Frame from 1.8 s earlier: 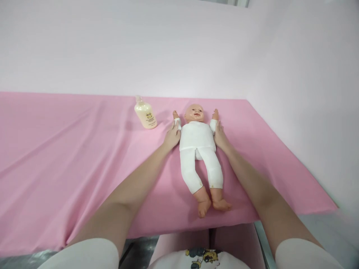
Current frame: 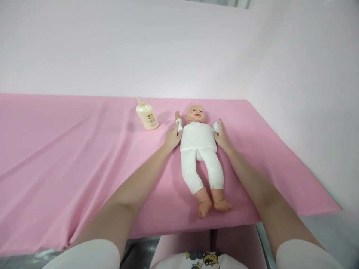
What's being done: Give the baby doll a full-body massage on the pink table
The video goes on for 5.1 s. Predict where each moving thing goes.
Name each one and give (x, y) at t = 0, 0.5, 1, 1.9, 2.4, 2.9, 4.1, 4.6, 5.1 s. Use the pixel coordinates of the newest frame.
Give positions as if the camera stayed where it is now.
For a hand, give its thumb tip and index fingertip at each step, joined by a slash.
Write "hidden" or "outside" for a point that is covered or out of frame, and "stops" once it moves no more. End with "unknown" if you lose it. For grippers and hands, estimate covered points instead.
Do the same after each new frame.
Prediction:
left hand: (182, 131)/(178, 122) (185, 130)/(175, 115) (184, 129)/(176, 116) (183, 130)/(175, 121) (182, 128)/(175, 116) (184, 129)/(173, 115) (186, 129)/(173, 115) (188, 134)/(187, 128) (184, 129)/(176, 119)
right hand: (214, 131)/(217, 120) (217, 127)/(234, 116) (210, 131)/(219, 117) (214, 130)/(217, 122) (216, 127)/(229, 116) (216, 128)/(215, 117) (213, 129)/(221, 116) (209, 133)/(214, 119) (212, 129)/(213, 118)

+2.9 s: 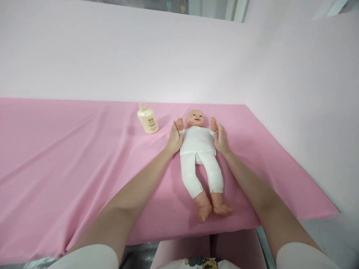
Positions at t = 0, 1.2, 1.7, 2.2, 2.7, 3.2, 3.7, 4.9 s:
left hand: (184, 133)/(174, 119) (186, 133)/(173, 119) (188, 138)/(187, 132) (183, 133)/(176, 123) (184, 134)/(177, 123) (184, 133)/(173, 120) (185, 133)/(176, 120) (186, 134)/(177, 121)
right hand: (215, 133)/(215, 122) (213, 134)/(220, 121) (209, 137)/(213, 124) (211, 133)/(212, 122) (213, 134)/(216, 125) (214, 132)/(224, 123) (214, 131)/(216, 121) (214, 132)/(221, 122)

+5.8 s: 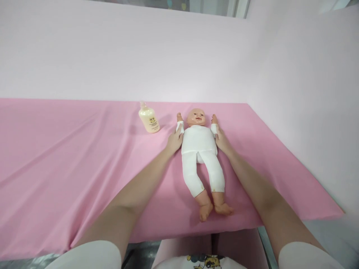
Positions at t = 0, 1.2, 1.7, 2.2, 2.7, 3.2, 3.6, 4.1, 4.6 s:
left hand: (183, 133)/(180, 124) (189, 139)/(186, 136) (185, 132)/(177, 121) (184, 133)/(176, 122) (187, 135)/(181, 123) (186, 131)/(178, 120) (183, 133)/(180, 125) (184, 133)/(171, 120) (186, 134)/(184, 132)
right hand: (213, 131)/(215, 120) (211, 137)/(215, 134) (212, 132)/(217, 121) (212, 133)/(218, 121) (212, 134)/(215, 128) (213, 131)/(216, 120) (214, 133)/(214, 123) (214, 132)/(223, 121) (214, 133)/(219, 127)

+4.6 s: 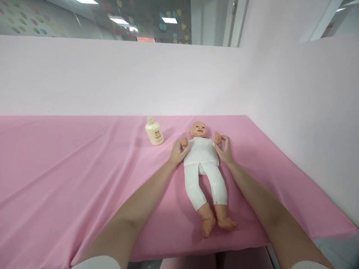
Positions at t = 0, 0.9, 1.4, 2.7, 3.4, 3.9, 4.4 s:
left hand: (188, 145)/(187, 144) (186, 144)/(180, 135) (187, 144)/(176, 132) (187, 146)/(183, 134) (187, 145)/(181, 134) (192, 149)/(189, 139) (185, 144)/(181, 135)
right hand: (215, 144)/(220, 138) (214, 144)/(219, 134) (216, 144)/(223, 133) (214, 143)/(215, 134) (215, 143)/(223, 132) (212, 147)/(212, 138) (216, 142)/(219, 131)

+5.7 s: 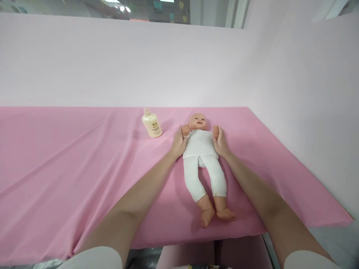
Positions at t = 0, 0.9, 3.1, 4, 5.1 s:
left hand: (187, 137)/(181, 124) (187, 137)/(176, 125) (188, 137)/(179, 123) (176, 133)/(171, 129) (179, 133)/(174, 128)
right hand: (213, 137)/(217, 125) (215, 137)/(220, 126) (215, 137)/(223, 125) (229, 133)/(240, 125) (227, 143)/(233, 134)

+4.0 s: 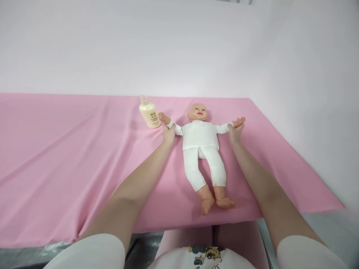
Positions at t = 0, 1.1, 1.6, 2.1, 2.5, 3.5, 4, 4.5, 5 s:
left hand: (174, 123)/(169, 119) (178, 123)/(172, 118) (179, 124)/(173, 117) (187, 126)/(187, 121) (190, 134)/(196, 129) unknown
right hand: (229, 124)/(241, 117) (227, 135)/(233, 126) (222, 184)/(214, 180) (224, 162)/(216, 172) (213, 137)/(208, 143) (224, 136)/(216, 142) (218, 134)/(205, 138) (229, 178)/(212, 178) (230, 164)/(216, 169)

